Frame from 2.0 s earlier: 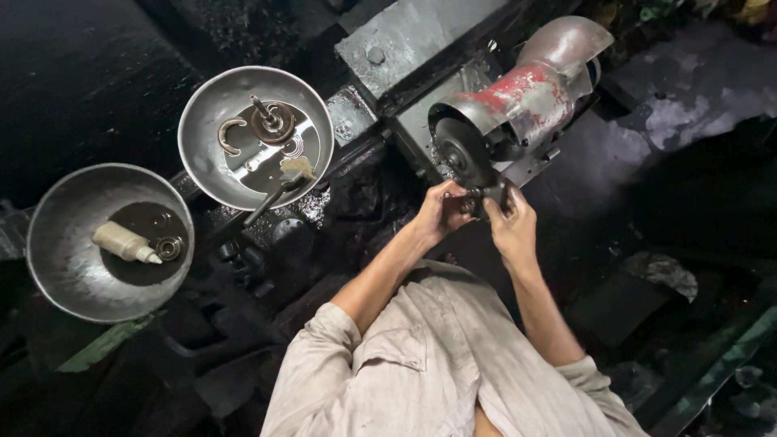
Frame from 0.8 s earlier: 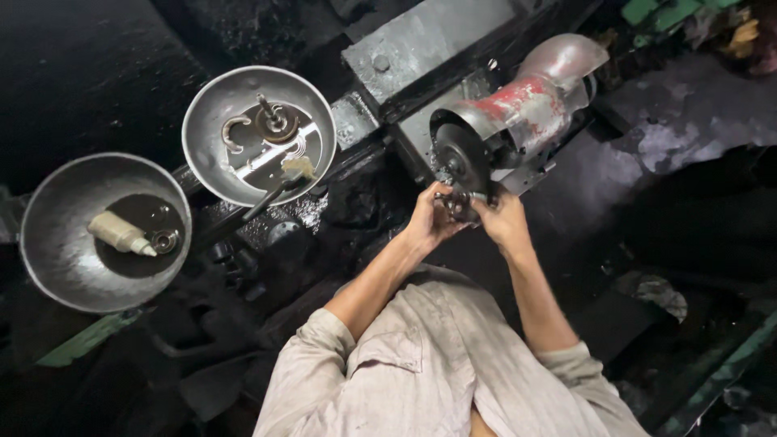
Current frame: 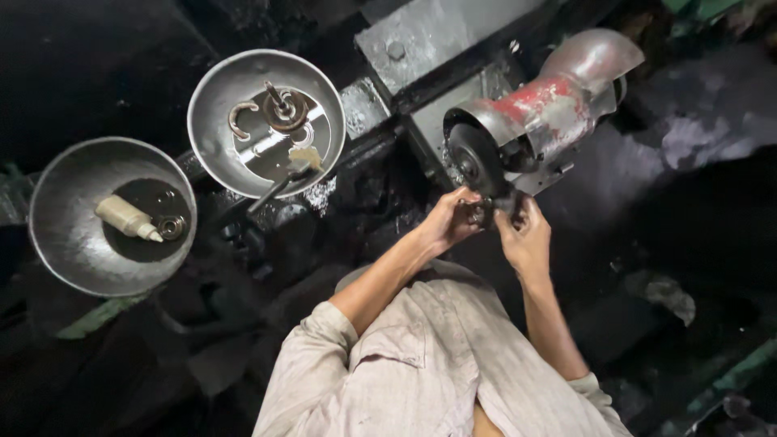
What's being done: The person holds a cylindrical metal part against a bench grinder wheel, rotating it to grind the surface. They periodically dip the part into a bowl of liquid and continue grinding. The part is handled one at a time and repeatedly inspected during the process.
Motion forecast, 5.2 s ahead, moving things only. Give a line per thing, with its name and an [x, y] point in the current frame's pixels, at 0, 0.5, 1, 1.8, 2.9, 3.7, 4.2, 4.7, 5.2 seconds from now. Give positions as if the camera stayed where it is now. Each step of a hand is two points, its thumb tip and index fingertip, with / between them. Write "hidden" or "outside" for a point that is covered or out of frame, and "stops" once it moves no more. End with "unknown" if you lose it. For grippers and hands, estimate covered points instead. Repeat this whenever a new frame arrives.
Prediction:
round metal part with shaft: [497, 208] [489, 219] [496, 209] [492, 203] [474, 232] [477, 198] [478, 208] stops
left hand: [474, 193]/[479, 197] [471, 214]/[475, 213] [471, 197]/[475, 201] [468, 193]/[472, 194] [467, 230]/[467, 219] [461, 184]/[477, 181] [464, 200]/[471, 199] [464, 199]/[476, 198] [462, 194]/[468, 194]
right hand: [498, 213]/[508, 195] [493, 223]/[494, 214] [499, 218]/[507, 204] [493, 212]/[507, 195] [482, 236]/[484, 219] [488, 191]/[495, 177] [481, 214]/[488, 205] [487, 203]/[489, 195] [484, 207]/[487, 194]

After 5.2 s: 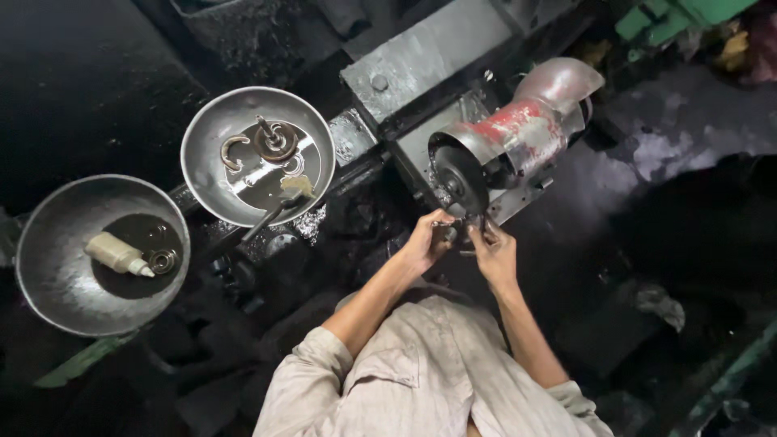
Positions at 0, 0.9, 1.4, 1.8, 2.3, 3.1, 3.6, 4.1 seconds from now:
round metal part with shaft: [466, 229] [453, 226] [447, 225] [452, 229] [457, 234] [450, 232] [455, 239] [454, 241]
left hand: [450, 216]/[456, 216] [438, 211]/[446, 210] [438, 212]/[442, 217] [438, 220]/[444, 225] [446, 217]/[456, 221] [427, 208]/[452, 217] [427, 219]/[453, 223] [428, 220]/[456, 229]
right hand: [472, 227]/[474, 215] [459, 218]/[462, 209] [460, 225]/[460, 218] [460, 235]/[462, 232] [465, 235]/[461, 230] [457, 237]/[464, 224] [462, 238]/[469, 220] [461, 243]/[469, 226]

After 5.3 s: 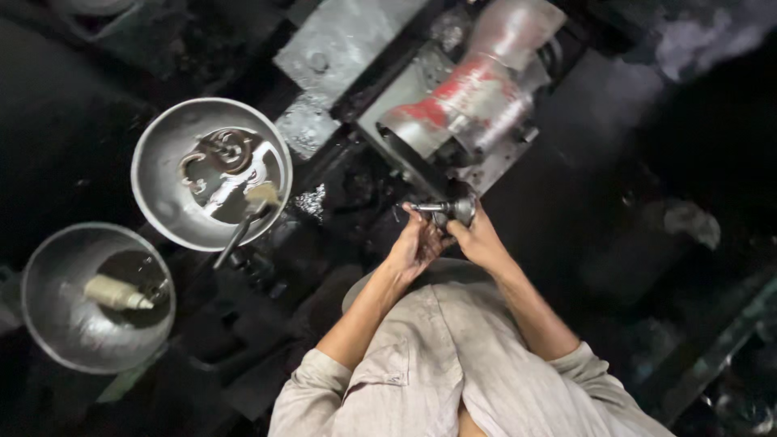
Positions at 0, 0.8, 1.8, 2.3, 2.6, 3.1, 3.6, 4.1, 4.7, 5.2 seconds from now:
round metal part with shaft: [450, 210] [447, 204] [446, 211] [448, 202] [453, 199] [484, 210] [448, 200] [447, 196] [475, 208] [461, 212]
left hand: [411, 204]/[446, 203] [413, 195]/[452, 196] [402, 199]/[442, 200] [414, 191]/[442, 184] [415, 189]/[447, 189] [453, 202]/[472, 202] [408, 195]/[441, 197] [407, 187]/[445, 183] [436, 204]/[475, 206] [417, 207]/[457, 203]
right hand: [450, 221]/[455, 191] [450, 218]/[454, 186] [441, 221]/[445, 201] [450, 208]/[452, 186] [452, 211]/[457, 186] [480, 228]/[493, 200] [445, 216]/[444, 206] [443, 209]/[444, 192] [469, 227]/[472, 206] [454, 224]/[458, 196]

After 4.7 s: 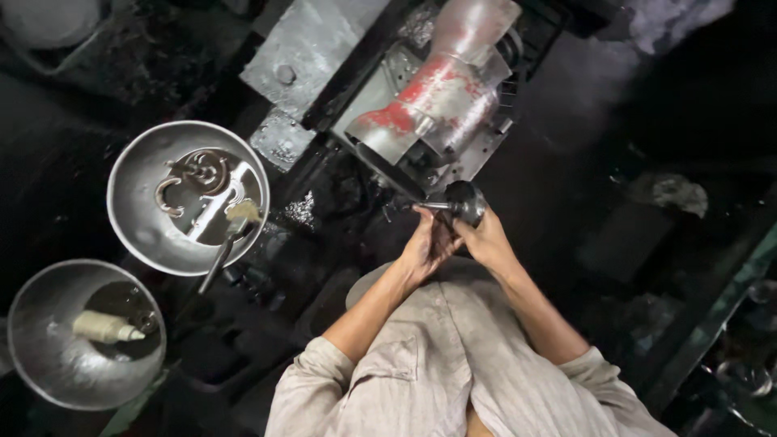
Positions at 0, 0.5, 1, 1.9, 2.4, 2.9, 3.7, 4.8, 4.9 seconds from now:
round metal part with shaft: [459, 204] [445, 209] [436, 197] [446, 210] [432, 190] [462, 206] [431, 191] stops
left hand: [420, 204]/[460, 202] [400, 209]/[440, 200] [393, 193]/[433, 188] [414, 209]/[442, 198] [392, 185]/[430, 176] [424, 205]/[455, 197] [390, 186]/[429, 178] [387, 188]/[426, 179] [393, 187]/[437, 183]
right hand: [455, 224]/[456, 202] [439, 222]/[441, 193] [433, 211]/[440, 178] [438, 225]/[442, 201] [429, 207]/[428, 179] [454, 224]/[469, 187] [431, 204]/[441, 170] [427, 204]/[428, 172] [434, 206]/[440, 173]

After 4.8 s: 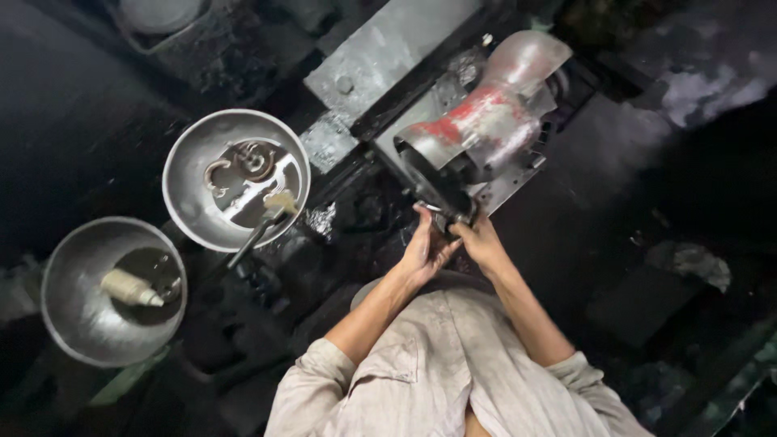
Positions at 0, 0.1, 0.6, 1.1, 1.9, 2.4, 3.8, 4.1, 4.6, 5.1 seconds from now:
round metal part with shaft: [455, 217] [459, 214] [473, 247] [417, 208] [452, 234] [414, 204] [420, 215] [423, 218] [451, 221] [482, 247]
left hand: [417, 206]/[454, 204] [422, 206]/[464, 210] [434, 235]/[452, 239] [396, 189]/[415, 188] [417, 209]/[437, 212] [407, 201]/[425, 206] [384, 206]/[407, 209] [381, 213]/[415, 211] [412, 208]/[452, 209] [461, 234]/[476, 233]
right hand: [452, 227]/[456, 198] [457, 231]/[468, 201] [478, 268]/[504, 239] [415, 223]/[428, 207] [465, 271]/[491, 236] [401, 219]/[411, 213] [416, 235]/[421, 225] [424, 231]/[423, 228] [447, 237]/[451, 215] [494, 257]/[509, 223]

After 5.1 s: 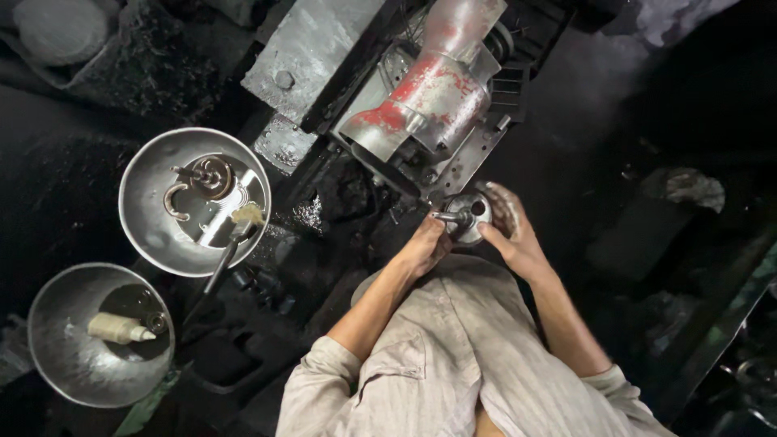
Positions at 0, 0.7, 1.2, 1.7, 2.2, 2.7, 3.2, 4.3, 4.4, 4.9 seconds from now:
round metal part with shaft: [466, 217] [445, 227] [433, 226] [436, 277] [392, 287] [269, 400] [229, 394] [99, 333] [115, 324] [119, 322]
dark-handled brush: [231, 249] [231, 249] [231, 249] [231, 249] [231, 249] [231, 249] [222, 245] [96, 256] [82, 289] [44, 279]
left hand: [444, 208]/[460, 203] [436, 208]/[448, 200] [419, 207]/[426, 198] [426, 250]/[431, 240] [375, 273]/[380, 260] [245, 392]/[268, 357] [200, 400]/[212, 367] [42, 340]/[63, 311] [63, 325]/[81, 298] [62, 331]/[73, 308]
right hand: [479, 227]/[489, 189] [429, 213]/[437, 204] [430, 213]/[424, 202] [429, 274]/[414, 272] [390, 282]/[382, 282] [283, 410]/[272, 421] [225, 258]/[196, 238] [112, 264]/[106, 262] [104, 286]/[90, 285] [77, 287]/[62, 291]

